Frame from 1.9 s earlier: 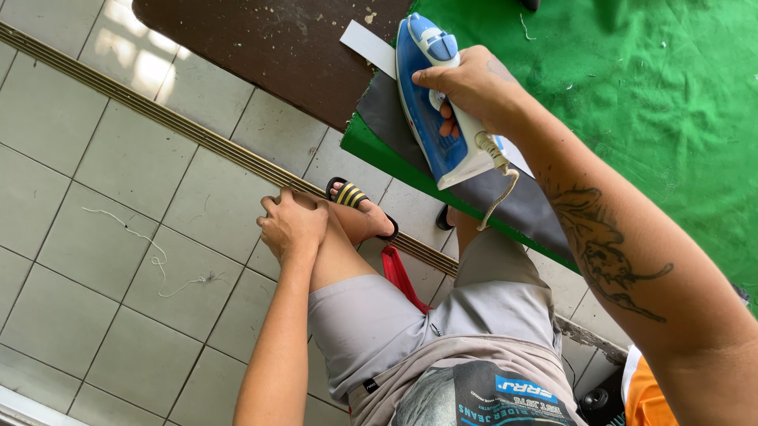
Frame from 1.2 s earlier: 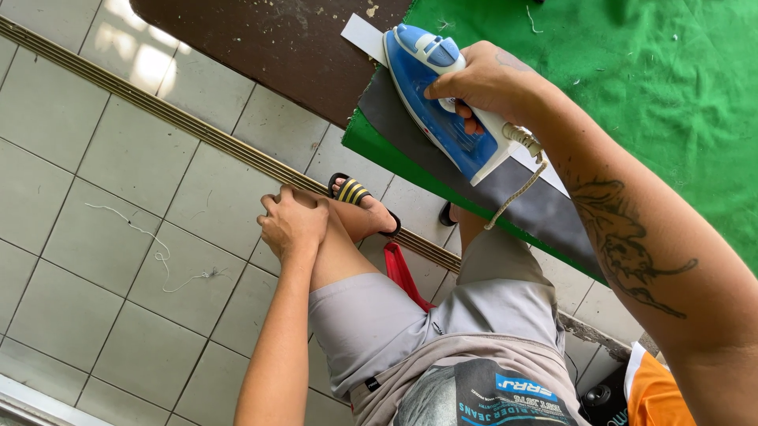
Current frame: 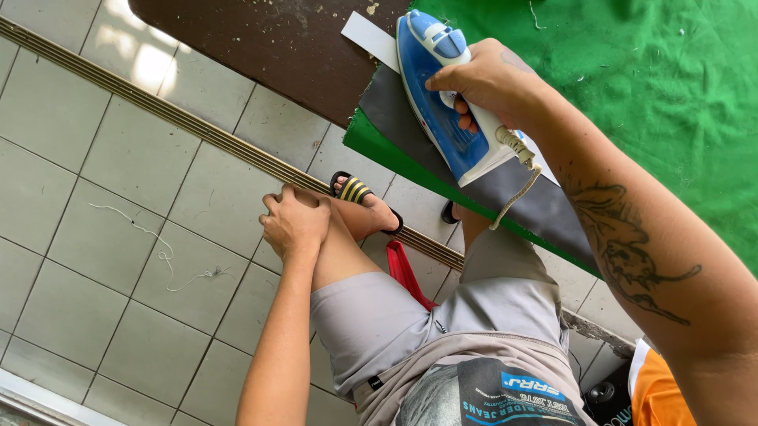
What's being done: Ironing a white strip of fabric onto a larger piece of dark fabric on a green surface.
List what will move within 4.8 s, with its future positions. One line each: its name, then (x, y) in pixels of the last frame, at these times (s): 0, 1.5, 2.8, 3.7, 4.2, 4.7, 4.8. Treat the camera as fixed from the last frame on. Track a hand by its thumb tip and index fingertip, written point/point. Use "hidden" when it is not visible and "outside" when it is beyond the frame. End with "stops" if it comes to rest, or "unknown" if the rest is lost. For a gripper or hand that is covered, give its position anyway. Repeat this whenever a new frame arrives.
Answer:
blue and white iron: (450, 99) (453, 105) (522, 167) outside outside outside (754, 321)
long dark gray fabric piece: (515, 199) (515, 199) (515, 199) (515, 199) (506, 191) (500, 187) (508, 186)
left hand: (322, 199)/(295, 193) (320, 201)/(292, 191) (321, 204)/(293, 193) (374, 89)/(355, 76) unknown
right hand: (426, 83)/(450, 93) (448, 101)/(459, 106) (517, 171)/(528, 180) outside outside outside outside

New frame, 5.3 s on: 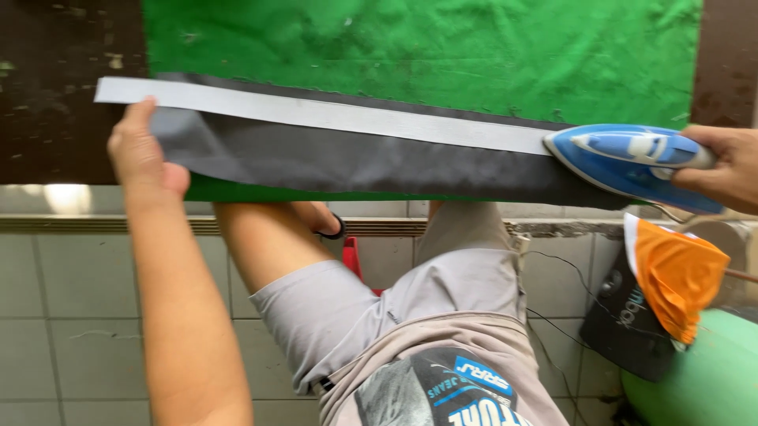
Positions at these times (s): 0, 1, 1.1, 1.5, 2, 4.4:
blue and white iron: (634, 161) (614, 160) (615, 161) (601, 163) (586, 161) (663, 175)
white fabric strip: (343, 117) (321, 117) (323, 118) (346, 118) (344, 120) (338, 119)
long dark gray fabric piece: (367, 160) (356, 161) (356, 161) (366, 164) (370, 166) (340, 159)
left hand: (155, 98)/(150, 101) (159, 96)/(141, 89) (159, 98)/(138, 88) (153, 95)/(140, 91) (158, 95)/(147, 96) (160, 90)/(160, 84)
right hand: (672, 174)/(667, 158) (655, 172)/(645, 153) (655, 173)/(644, 152) (635, 172)/(626, 158) (623, 168)/(624, 164) (686, 194)/(693, 184)

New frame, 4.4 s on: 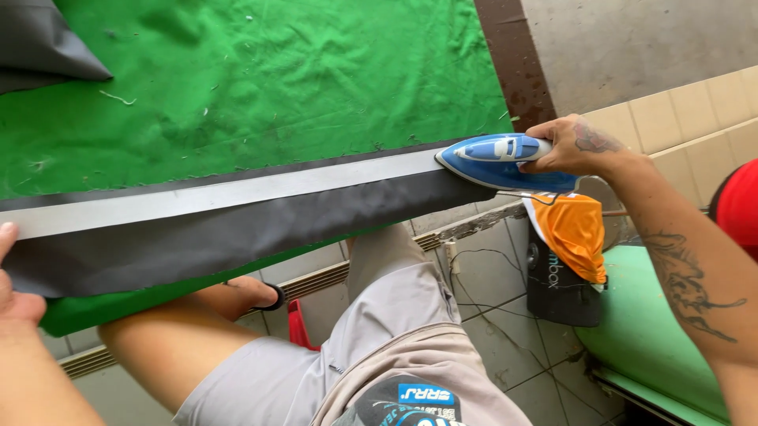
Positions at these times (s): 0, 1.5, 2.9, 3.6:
blue and white iron: (503, 161) (456, 158) (465, 164) (469, 163)
long dark gray fabric piece: (243, 231) (322, 213) stops
left hand: (18, 224)/(18, 218) (525, 257)/(524, 242) (332, 189)/(327, 161) (327, 192)/(313, 168)
right hand: (523, 170)/(526, 162) (463, 167)/(455, 147) (471, 174)/(485, 161) (474, 173)/(483, 162)

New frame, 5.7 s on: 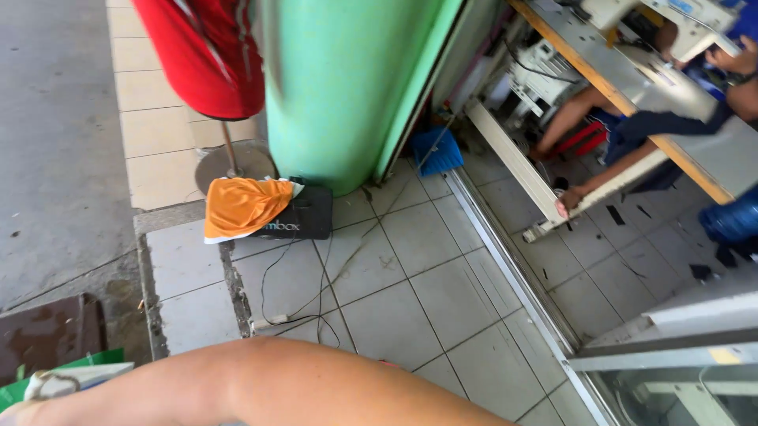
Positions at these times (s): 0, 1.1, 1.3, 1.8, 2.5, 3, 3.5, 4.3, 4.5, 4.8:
blue and white iron: hidden outside (109, 420) (133, 388) outside outside outside (142, 379) (153, 374) (149, 402)

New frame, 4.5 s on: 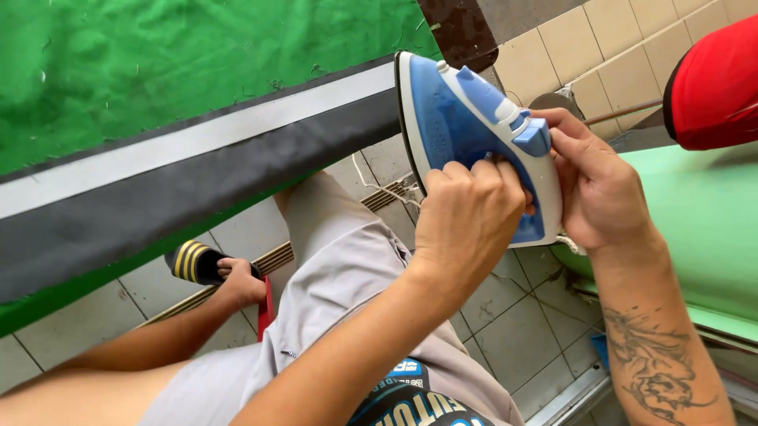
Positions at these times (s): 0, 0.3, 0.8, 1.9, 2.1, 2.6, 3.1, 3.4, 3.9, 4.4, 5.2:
blue and white iron: (480, 144) (445, 154) (419, 175) (672, 275) (670, 281) (535, 198) (467, 194) (460, 190) (436, 198) outside (295, 19)
left hand: (527, 187)/(493, 195) (489, 180)/(469, 198) (443, 192)/(439, 198) (488, 328)/(502, 325) (475, 326)/(480, 320) (510, 248)/(523, 217) (470, 219)/(456, 221) (467, 205)/(451, 206) (441, 212)/(431, 227) (311, 274)/(308, 265) (289, 301)/(285, 291)
right hand: (559, 127)/(528, 118) (532, 148)/(511, 136) (498, 169)/(485, 160) (671, 278)/(664, 278) (664, 292)/(660, 293) (587, 226)/(572, 214) (510, 207)/(501, 175) (504, 193)/(494, 159) (487, 197)/(464, 188) (348, 8)/outside (286, 23)/outside

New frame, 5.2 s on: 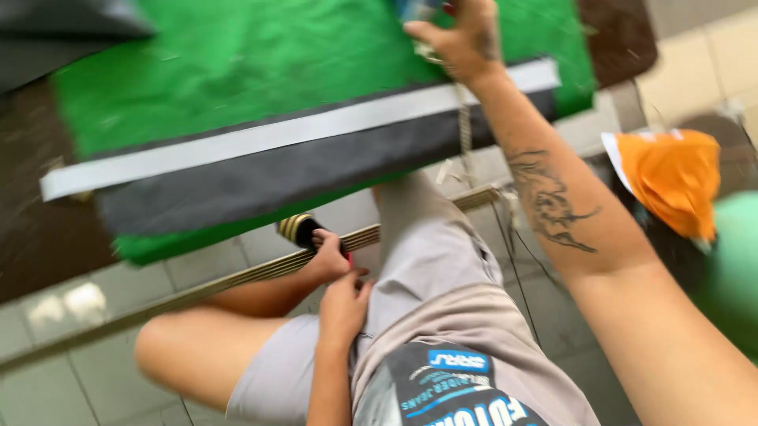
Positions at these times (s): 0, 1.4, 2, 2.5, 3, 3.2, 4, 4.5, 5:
blue and white iron: (422, 14) outside outside outside hidden hidden hidden hidden hidden
iron's white cord and plug: (464, 136) (425, 300) (483, 345) (691, 188) (672, 158) (638, 141) (530, 173) (520, 177) (563, 194)
white power strip: (506, 201) (506, 201) (506, 201) (506, 201) (506, 201) (506, 201) (512, 209) (506, 209) (547, 214)
left hand: (369, 280)/(366, 270) (609, 302)/(591, 309) (359, 342)/(385, 366) (460, 271)/(458, 213) (632, 169)/(627, 164) (623, 155)/(620, 149) (518, 177)/(517, 173) (506, 183)/(508, 178) (551, 198)/(551, 194)
right hand: (410, 18)/outside (461, 229)/(449, 245) (639, 269)/(633, 252) (607, 241)/(602, 221) (595, 196)/(592, 191) (522, 216)/(526, 212) (523, 217)/(519, 217) (503, 219)/(515, 212) (552, 225)/(547, 218)

